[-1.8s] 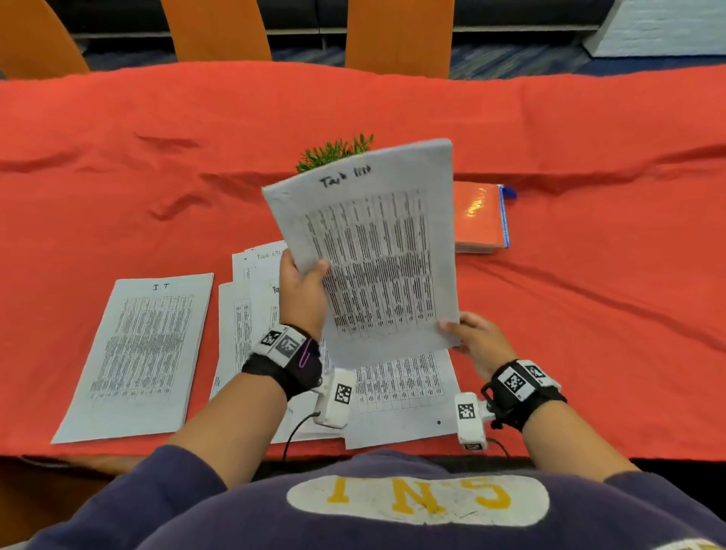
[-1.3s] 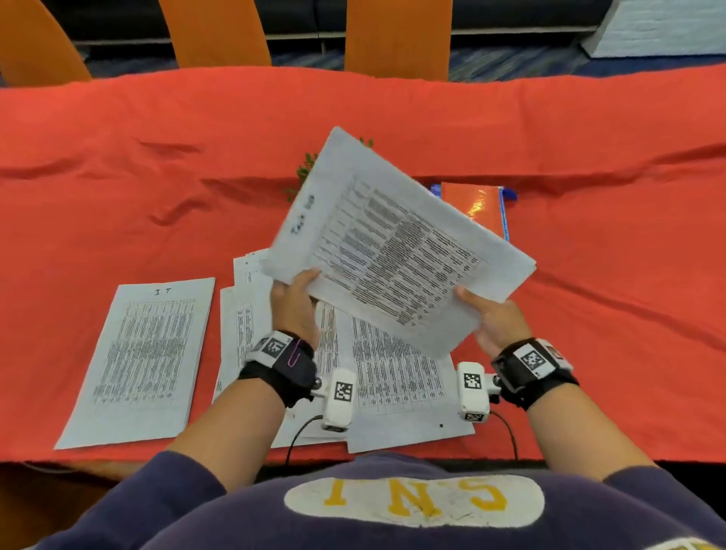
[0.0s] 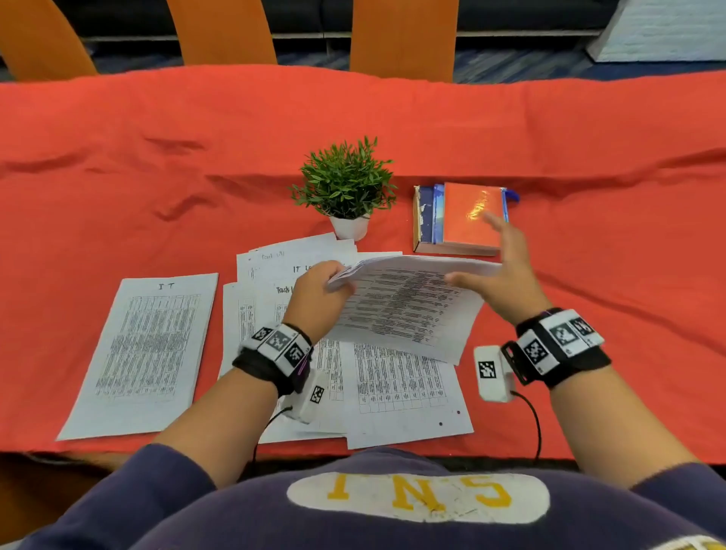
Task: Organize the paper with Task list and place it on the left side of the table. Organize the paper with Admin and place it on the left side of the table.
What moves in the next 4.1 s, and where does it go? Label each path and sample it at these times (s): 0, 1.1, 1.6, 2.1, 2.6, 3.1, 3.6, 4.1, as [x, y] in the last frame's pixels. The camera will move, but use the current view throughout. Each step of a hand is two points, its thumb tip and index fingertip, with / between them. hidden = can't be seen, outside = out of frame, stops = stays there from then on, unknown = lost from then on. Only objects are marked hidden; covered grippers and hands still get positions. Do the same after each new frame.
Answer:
Task list paper stack: [403, 301] [379, 288] [359, 263] [166, 293] [144, 347] stops
IT Logs sheet: [399, 376] [399, 376] [399, 376] [399, 376] [399, 376] [399, 376] [391, 351] [412, 343]
IT sheets: hidden hidden hidden [306, 335] [306, 335] [306, 335] [306, 335] [339, 340]
left hand: [353, 282]/[349, 293] [331, 294]/[320, 279] [306, 318]/[306, 314] [108, 340]/[112, 332] [85, 383]/[88, 377] [93, 389]/[83, 376] [260, 337]/[260, 331] [326, 350]/[306, 333]
right hand: [446, 277]/[479, 217] [417, 302]/[413, 290] [398, 308]/[396, 299] [217, 326]/[215, 327] [185, 371]/[191, 358] [195, 358]/[200, 351] [414, 358]/[449, 350] [445, 364]/[472, 341]

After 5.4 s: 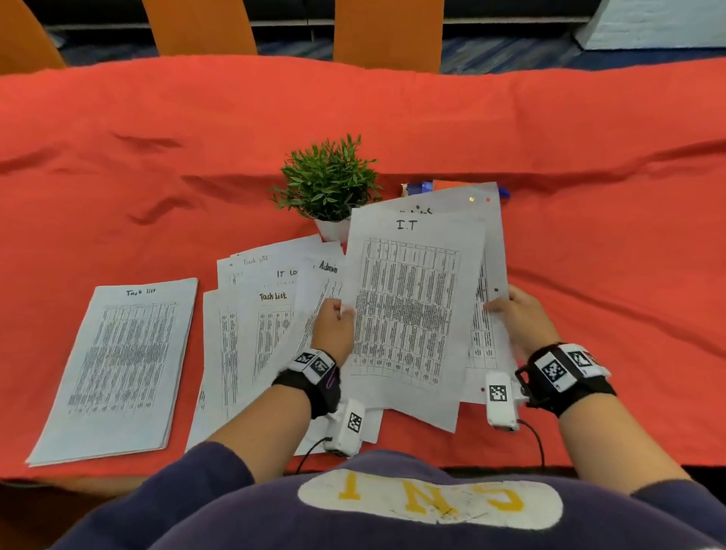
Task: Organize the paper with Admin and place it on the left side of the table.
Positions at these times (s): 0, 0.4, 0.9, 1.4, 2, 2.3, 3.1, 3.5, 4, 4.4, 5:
IT sheets: [406, 312] [424, 308] [450, 328] [445, 335] [455, 331] [460, 327] [489, 291] hidden hidden hidden hidden
Admin sheets: [318, 295] [318, 295] [346, 338] [345, 340] [358, 346] [353, 351] [387, 320] [408, 322] [413, 339] [442, 348] [458, 342]
Admin paper stack: hidden hidden hidden hidden hidden hidden hidden hidden [324, 308] [343, 332] [358, 355]
left hand: [348, 304]/[349, 307] [361, 301]/[356, 295] [320, 351]/[296, 330] [319, 353]/[292, 331] [317, 337]/[319, 338] [314, 346]/[306, 336] [339, 314]/[330, 304] [350, 311]/[330, 307] [362, 337]/[361, 322] [309, 358]/[285, 338] [320, 343]/[317, 344]
right hand: [487, 307]/[474, 290] [481, 295]/[464, 306] [490, 351]/[488, 332] [486, 357]/[484, 339] [495, 353]/[494, 337] [500, 350]/[498, 334] [513, 310]/[506, 295] [473, 306]/[448, 314] [440, 345]/[439, 331] [468, 351]/[473, 337] [484, 346]/[490, 331]

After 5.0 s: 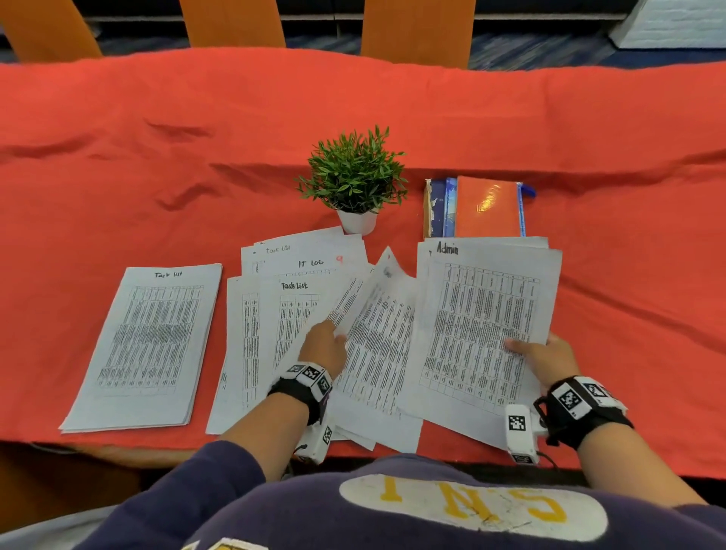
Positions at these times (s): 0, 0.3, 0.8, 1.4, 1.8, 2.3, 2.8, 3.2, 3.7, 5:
Admin sheets: [479, 338] [482, 336] [480, 339] [504, 328] [537, 305] [514, 299] hidden hidden hidden hidden
Admin paper stack: [377, 346] [366, 349] [368, 350] [381, 324] [394, 266] [424, 331] [420, 335] [435, 336] [434, 335] [444, 288]
left hand: [340, 332]/[336, 334] [324, 341]/[312, 338] [319, 346]/[323, 330] [328, 316]/[333, 308] [341, 284]/[341, 273] [374, 340]/[350, 313] [356, 305]/[353, 312] [370, 321]/[361, 313] [370, 309]/[361, 309] [403, 288]/[395, 268]
right hand: [505, 344]/[511, 329] [509, 342]/[515, 328] [504, 345]/[512, 332] [523, 339]/[532, 325] [545, 314]/[554, 304] [487, 331]/[478, 328] [461, 331]/[462, 317] [479, 337]/[478, 324] [477, 335]/[470, 320] [467, 297]/[473, 274]

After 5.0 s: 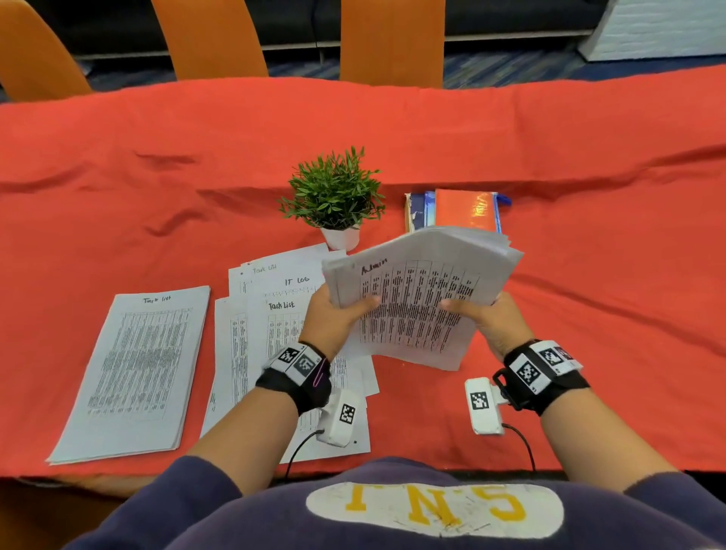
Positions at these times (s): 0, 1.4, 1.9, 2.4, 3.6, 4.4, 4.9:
Admin paper stack: [417, 297] [408, 314] [406, 310] [409, 295] [394, 300] [393, 292] [216, 289]
left hand: [379, 300]/[371, 281] [343, 321]/[330, 301] [348, 313]/[341, 303] [385, 276]/[375, 281] [326, 294]/[334, 286] [332, 317]/[340, 310] [155, 307]/[163, 304]
right hand: [442, 305]/[447, 282] [469, 328]/[468, 308] [462, 323]/[464, 304] [418, 280]/[418, 264] [422, 306]/[428, 287] [419, 320]/[418, 305] [273, 294]/[271, 292]

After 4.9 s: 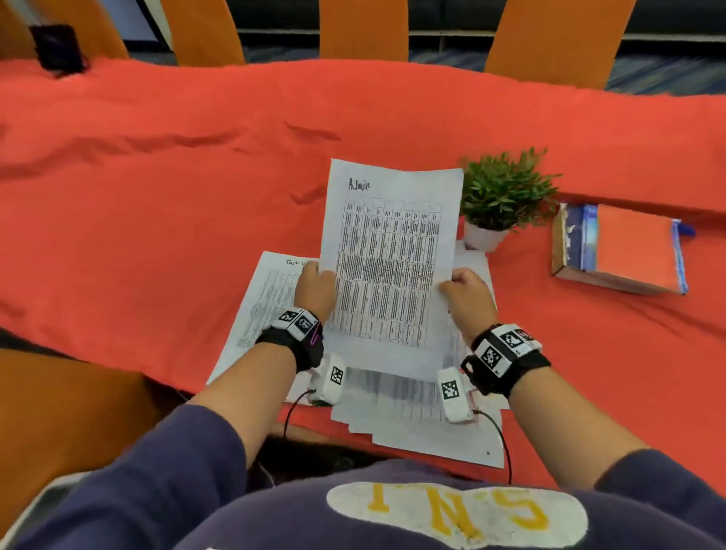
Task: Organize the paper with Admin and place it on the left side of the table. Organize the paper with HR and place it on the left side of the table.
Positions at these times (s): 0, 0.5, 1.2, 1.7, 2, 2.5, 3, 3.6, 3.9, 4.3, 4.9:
Admin paper stack: [388, 269] [281, 319] stops
Task List sheet: [414, 403] [414, 403] [414, 403] [453, 371] [520, 360] [600, 335] [623, 360] hidden hidden hidden hidden
IT Log sheets: [429, 274] [429, 274] [429, 274] [425, 283] [421, 329] [430, 301] [513, 335] [509, 332] [540, 338] [547, 345] [549, 352]
HR sheets: hidden hidden hidden hidden hidden hidden [451, 327] [451, 327] [451, 327] [459, 313] [450, 330]
left hand: [327, 273]/[333, 272] [235, 319]/[238, 316] [280, 312]/[275, 299] [397, 354]/[378, 331] [403, 361]/[375, 331] [388, 309]/[380, 303] [457, 322]/[455, 321] [419, 335]/[408, 313] [368, 344]/[346, 330] [377, 328]/[389, 331] [380, 331]/[366, 321]
right hand: [440, 284]/[439, 283] [320, 329]/[323, 326] [422, 332]/[438, 325] [494, 373]/[507, 356] [561, 357]/[558, 346] [645, 340]/[642, 330] [596, 329]/[580, 328] [557, 350]/[554, 336] [579, 363]/[582, 346] [585, 368]/[589, 350] [589, 375]/[594, 360]

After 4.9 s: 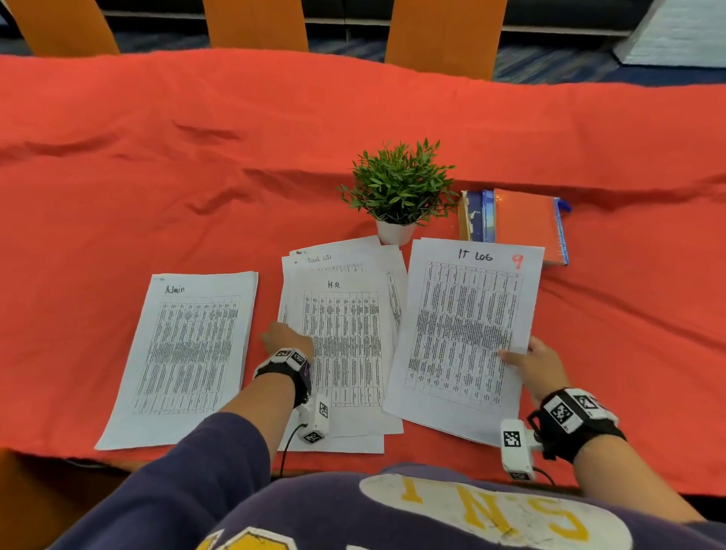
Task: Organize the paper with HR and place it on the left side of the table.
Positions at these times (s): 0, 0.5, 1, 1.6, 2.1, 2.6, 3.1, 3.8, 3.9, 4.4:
IT Log sheets: [465, 335] [479, 333] [494, 302] hidden hidden hidden hidden hidden hidden hidden
HR sheets: [343, 349] [357, 338] [399, 321] [432, 357] [461, 352] [483, 358] [490, 358] [500, 347] [504, 340] [518, 322]
Task List sheets: hidden hidden hidden [334, 297] [359, 325] [386, 327] [372, 337] [357, 335] [354, 337] [398, 314]
left hand: [300, 343]/[286, 334] [307, 313]/[310, 315] [313, 287]/[315, 291] [360, 317]/[349, 306] [342, 357]/[315, 345] [349, 338]/[351, 342] [327, 354]/[321, 349] [309, 347]/[301, 336] [299, 346]/[294, 337] [335, 324]/[339, 330]
right hand: [497, 354]/[499, 338] [510, 353]/[514, 335] [515, 325]/[516, 304] [465, 331]/[456, 324] [501, 358]/[501, 340] [523, 370]/[522, 350] [530, 370]/[529, 352] [532, 359]/[533, 341] [538, 354]/[539, 336] [532, 330]/[526, 308]

